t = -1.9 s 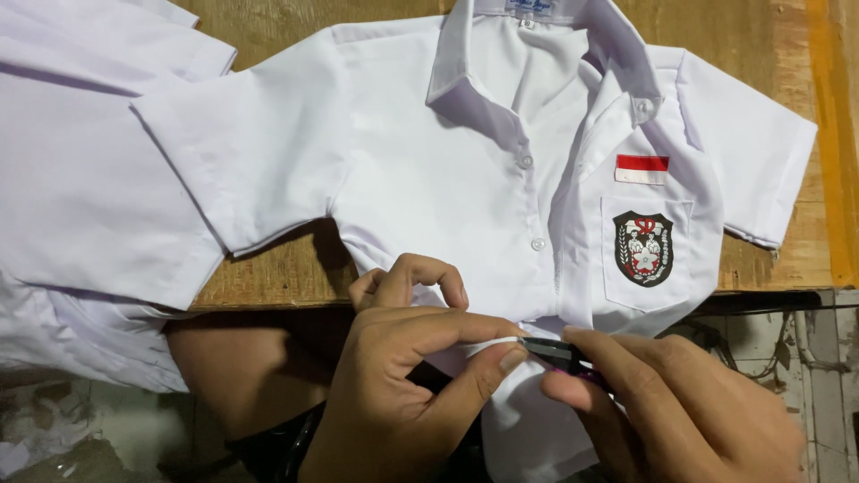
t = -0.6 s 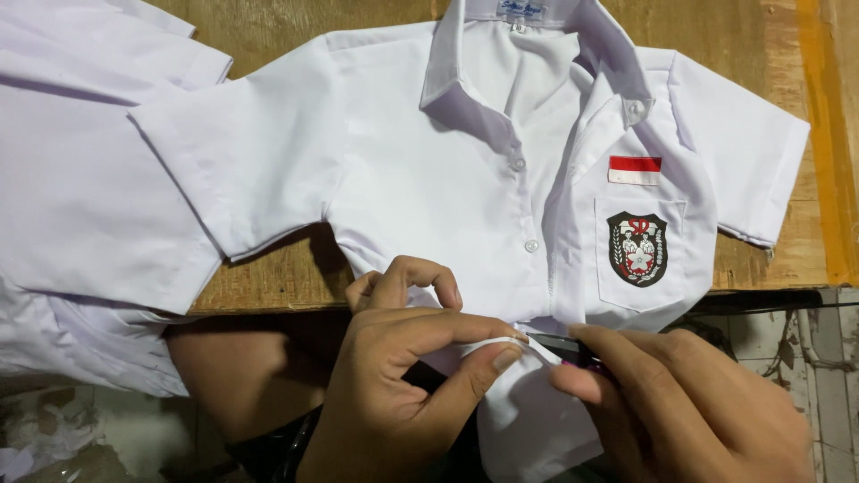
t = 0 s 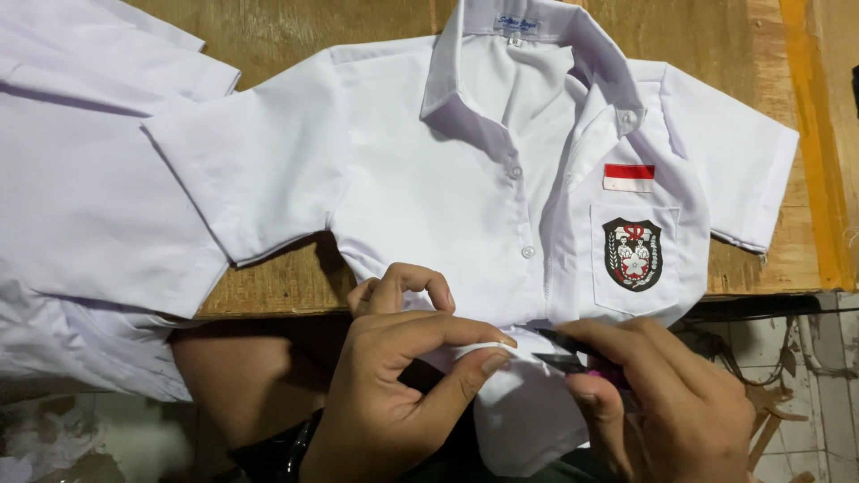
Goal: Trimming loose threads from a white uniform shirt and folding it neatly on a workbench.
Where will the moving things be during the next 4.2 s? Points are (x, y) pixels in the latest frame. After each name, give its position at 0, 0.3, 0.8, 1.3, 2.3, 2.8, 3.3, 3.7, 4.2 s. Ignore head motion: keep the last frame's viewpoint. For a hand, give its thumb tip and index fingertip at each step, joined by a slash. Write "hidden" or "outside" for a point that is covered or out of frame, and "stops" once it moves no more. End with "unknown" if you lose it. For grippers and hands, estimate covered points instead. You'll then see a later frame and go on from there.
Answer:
white short-sleeved uniform shirt: (514, 239) (508, 245) (492, 280) (503, 283) (540, 252) (535, 250) (556, 250) (560, 256) (560, 256)
black and pink thread snips: (585, 364) (561, 401) (521, 429) (515, 436) (807, 230) stops
left hand: (506, 355)/(507, 344) (486, 364)/(494, 357) (397, 355)/(413, 362) (78, 479)/outside (473, 360)/(470, 355) (497, 321)/(513, 268) (509, 332)/(517, 268) (599, 303)/(556, 284) (569, 236)/(550, 209)
right hand: (577, 378)/(563, 329) (504, 393)/(520, 359) (487, 403)/(485, 401) (470, 430)/(478, 421) (794, 237)/outside (530, 313)/(528, 304) (576, 326)/(572, 325) (751, 329)/(796, 316) (655, 279)/(665, 249)

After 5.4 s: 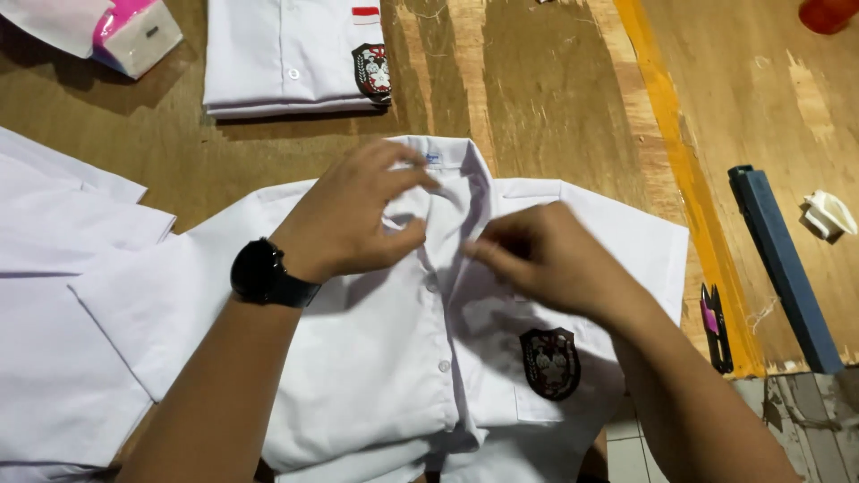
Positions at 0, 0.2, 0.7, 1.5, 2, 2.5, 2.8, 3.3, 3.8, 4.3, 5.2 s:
white short-sleeved uniform shirt: (434, 353) (434, 355) (429, 309) (427, 314) (430, 316) (420, 314) stops
left hand: (414, 214)/(420, 188) (389, 167)/(361, 144) (402, 93)/(379, 44) (382, 201)/(405, 128) (406, 176)/(406, 182) (412, 178)/(412, 184) (409, 178)/(409, 192) (412, 183)/(409, 202) (412, 183)/(409, 203) (413, 183)/(412, 202) (417, 177)/(415, 199)
right hand: (480, 241)/(480, 250) (492, 171)/(493, 162) (469, 124)/(480, 52) (451, 201)/(472, 149) (462, 178)/(465, 196) (429, 177)/(433, 192) (425, 192)/(428, 205) (427, 198)/(425, 205) (425, 195)/(417, 219) (427, 196)/(422, 211) (420, 193)/(422, 193)

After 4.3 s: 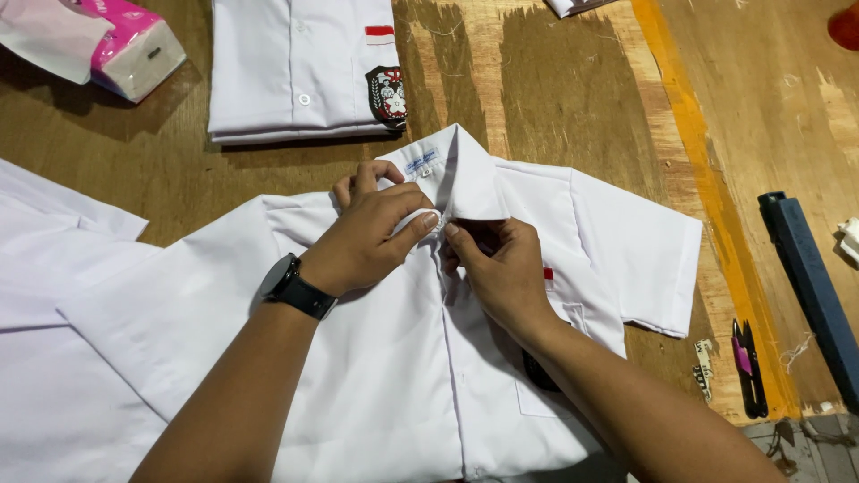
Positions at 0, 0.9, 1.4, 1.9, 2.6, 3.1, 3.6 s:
left hand: (433, 215)/(430, 232) (438, 211)/(435, 231) (442, 216)/(443, 236) (428, 248)/(507, 197) (443, 220)/(458, 211) (443, 217)/(453, 199) (447, 221)/(449, 217)
right hand: (448, 228)/(442, 244) (442, 228)/(444, 227) (439, 231)/(454, 228) (450, 232)/(461, 234) (454, 220)/(453, 213) (456, 216)/(458, 207) (454, 221)/(458, 217)

